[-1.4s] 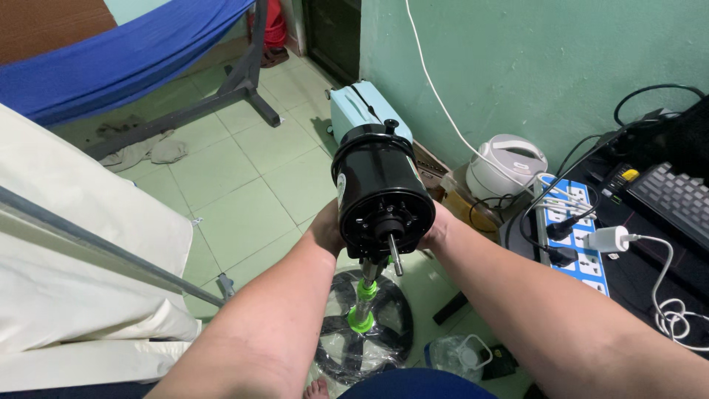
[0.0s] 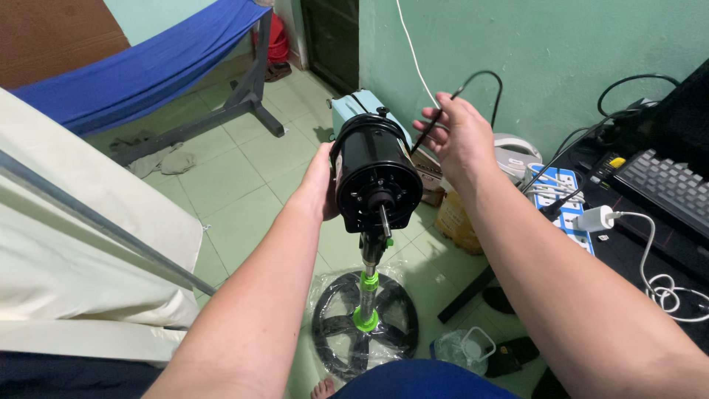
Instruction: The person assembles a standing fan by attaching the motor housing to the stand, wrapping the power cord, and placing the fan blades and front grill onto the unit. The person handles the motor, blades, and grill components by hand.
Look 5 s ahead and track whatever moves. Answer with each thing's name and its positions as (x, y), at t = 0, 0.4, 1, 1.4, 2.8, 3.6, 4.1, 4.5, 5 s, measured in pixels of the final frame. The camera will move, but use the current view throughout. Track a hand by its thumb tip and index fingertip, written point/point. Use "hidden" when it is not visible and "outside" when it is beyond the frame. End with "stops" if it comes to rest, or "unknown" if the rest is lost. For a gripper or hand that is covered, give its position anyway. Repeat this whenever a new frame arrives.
black power cord with plug: (434, 117) (398, 79) (327, 111) (323, 139) (366, 137) (368, 142) (380, 127) (379, 125) (369, 126)
left hand: (334, 140)/(363, 158) (333, 146)/(346, 150) (308, 92)/(330, 106) (306, 136)/(315, 142) (356, 173)/(375, 180) (342, 164)/(355, 167) (365, 132)/(358, 118) (366, 121)/(361, 118) (369, 103)/(362, 124)
right hand: (446, 98)/(441, 98) (389, 86)/(381, 80) (339, 120)/(331, 106) (344, 127)/(342, 121) (383, 176)/(371, 183) (425, 160)/(418, 166) (409, 131)/(402, 121) (396, 125)/(384, 117) (386, 134)/(387, 120)

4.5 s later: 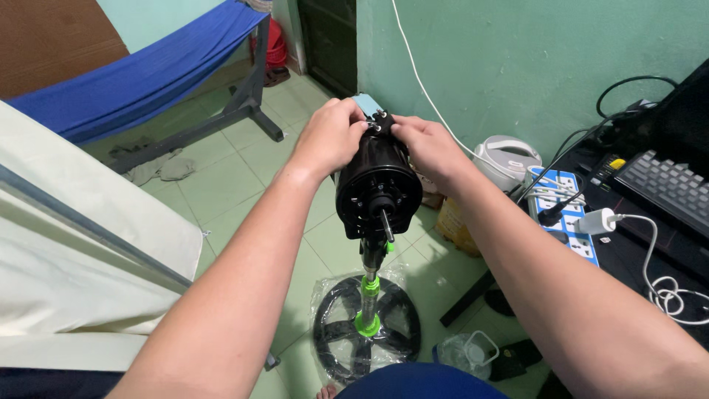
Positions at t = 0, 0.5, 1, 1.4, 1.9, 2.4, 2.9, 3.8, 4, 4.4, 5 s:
black power cord with plug: (378, 127) (368, 129) (371, 136) (375, 131) (379, 125) (389, 133) (397, 144) (397, 152) stops
left hand: (365, 124)/(359, 121) (366, 106)/(361, 127) (379, 130)/(358, 139) (375, 135)/(359, 126) (383, 125)/(364, 116) (390, 115)/(364, 122) (375, 126)/(370, 110) (379, 131)/(381, 135) (374, 137)/(373, 135) (380, 138)/(382, 133) (386, 133)/(389, 137)
right hand: (395, 127)/(383, 119) (385, 136)/(386, 122) (387, 139)/(382, 130) (383, 139)/(379, 124) (385, 132)/(381, 127) (404, 136)/(396, 131) (419, 150)/(414, 148) (412, 167)/(412, 168) (409, 168)/(410, 170) (406, 166)/(402, 169) (404, 169)/(409, 186)

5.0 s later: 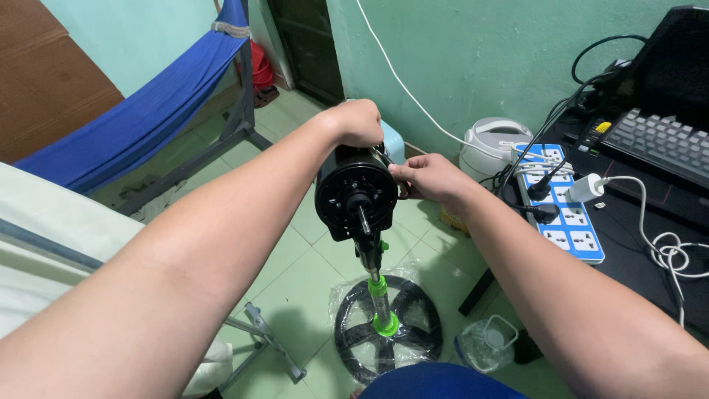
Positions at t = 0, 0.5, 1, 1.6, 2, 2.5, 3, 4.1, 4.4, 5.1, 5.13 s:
black power cord with plug: (381, 156) (387, 161) (392, 164) (399, 174) (377, 157) (340, 149) (340, 149) hidden hidden hidden hidden
left hand: (367, 135)/(372, 138) (378, 145)/(384, 139) (376, 144)/(374, 137) (379, 145)/(372, 140) (370, 130)/(369, 125) (286, 147)/(281, 144) (305, 227)/(284, 226) outside/(693, 262) outside outside outside
right hand: (390, 167)/(397, 183) (385, 163)/(394, 177) (383, 157)/(384, 171) (385, 158)/(382, 173) (393, 157)/(394, 175) (385, 178)/(378, 188) (429, 190)/(416, 184) outside outside unknown

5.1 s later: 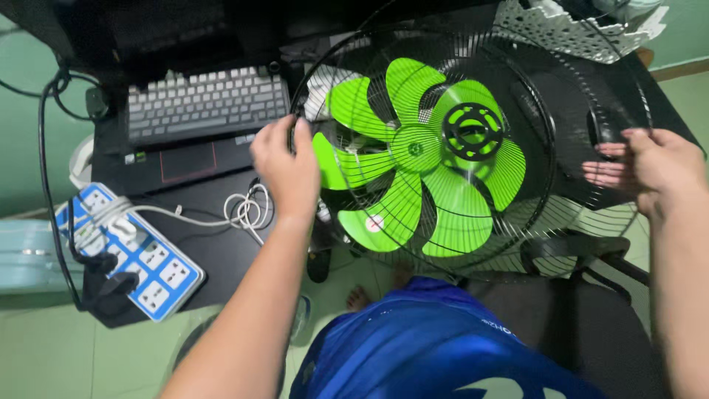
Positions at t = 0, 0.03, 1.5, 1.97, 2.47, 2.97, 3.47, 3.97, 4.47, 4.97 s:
black rear wire grill with open hub: (473, 131) (481, 128) (512, 125) (523, 124) (542, 141) (535, 147) stops
green fan blade: (415, 150) (415, 150) (415, 150) (301, 169) (291, 170) (354, 142) (424, 136) (526, 112) (616, 114) (554, 102)
front wire grill with black rim and center badge: (421, 152) (424, 148) (320, 166) (333, 161) (333, 161) (333, 161) (333, 161) (336, 172) (334, 172) (311, 169)
left hand: (302, 132)/(289, 128) (301, 138)/(280, 132) (195, 192)/(180, 195) (357, 196)/(309, 153) (322, 192)/(284, 155) (387, 170)/(353, 119) (445, 149)/(421, 118) (236, 232)/(199, 236) (223, 228)/(217, 235) (191, 226)/(196, 237)
right hand: (635, 132)/(622, 137) (644, 133)/(630, 137) (640, 132)/(627, 147) (631, 148)/(628, 154) (640, 165)/(642, 168) (655, 107)/(684, 93) (554, 108)/(544, 108) (630, 106)/(609, 111) (620, 76)/(607, 82) (600, 122)/(593, 124)

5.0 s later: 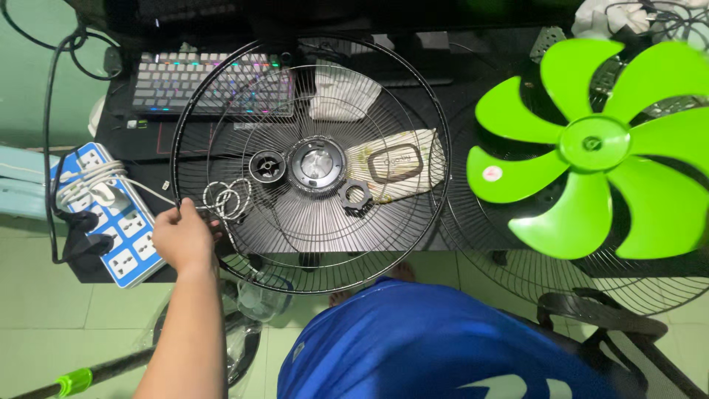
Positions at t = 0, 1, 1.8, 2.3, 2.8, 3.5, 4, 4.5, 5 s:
green fan blade: (593, 143) (545, 180) stops
front wire grill with black rim and center badge: (317, 165) (317, 166) (315, 162) (325, 156) (329, 161) (308, 167) (310, 169) (301, 160) (299, 159)
round black blade cap: (267, 166) (267, 166) (278, 181) (511, 113) (526, 137) (494, 144) (494, 144) hidden hidden
black notched lock nut: (354, 196) (350, 188) (465, 155) (515, 141) (534, 160) (542, 177) stops
left hand: (187, 198)/(191, 209) (196, 217)/(209, 217) (203, 226)/(213, 225) (334, 171)/(323, 153) (443, 228)/(444, 184) (194, 177)/(167, 169) (180, 196)/(193, 193) (159, 181)/(176, 178) (156, 163)/(175, 187)
right hand: (639, 174)/(631, 175) (353, 169)/(343, 172) (281, 203)/(285, 192) (510, 117)/(515, 121) (516, 150)/(531, 143) (431, 145)/(436, 163) (435, 137)/(431, 139) (359, 33)/(356, 41) (343, 22)/(347, 46)

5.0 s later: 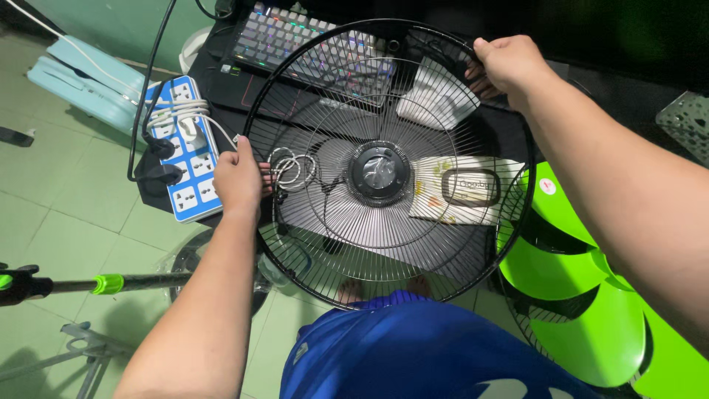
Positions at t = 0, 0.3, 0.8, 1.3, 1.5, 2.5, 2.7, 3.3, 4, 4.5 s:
front wire grill with black rim and center badge: (379, 172) (378, 173) (376, 165) (377, 164) (376, 163) (380, 154) stops
left hand: (242, 137)/(251, 164) (240, 138)/(254, 161) (251, 98)/(251, 120) (260, 88)/(271, 118) (262, 84)/(273, 114) (281, 55)/(274, 84) (286, 55)/(274, 81) (280, 55)/(290, 78) (281, 64)/(281, 92) (249, 168)/(255, 167)
right hand: (476, 39)/(469, 65) (470, 45)/(465, 71) (464, 37)/(470, 57) (457, 36)/(457, 67) (452, 35)/(453, 57) (416, 16)/(431, 33) (415, 14)/(429, 43) (404, 18)/(417, 32) (403, 18)/(417, 25) (495, 112)/(512, 85)

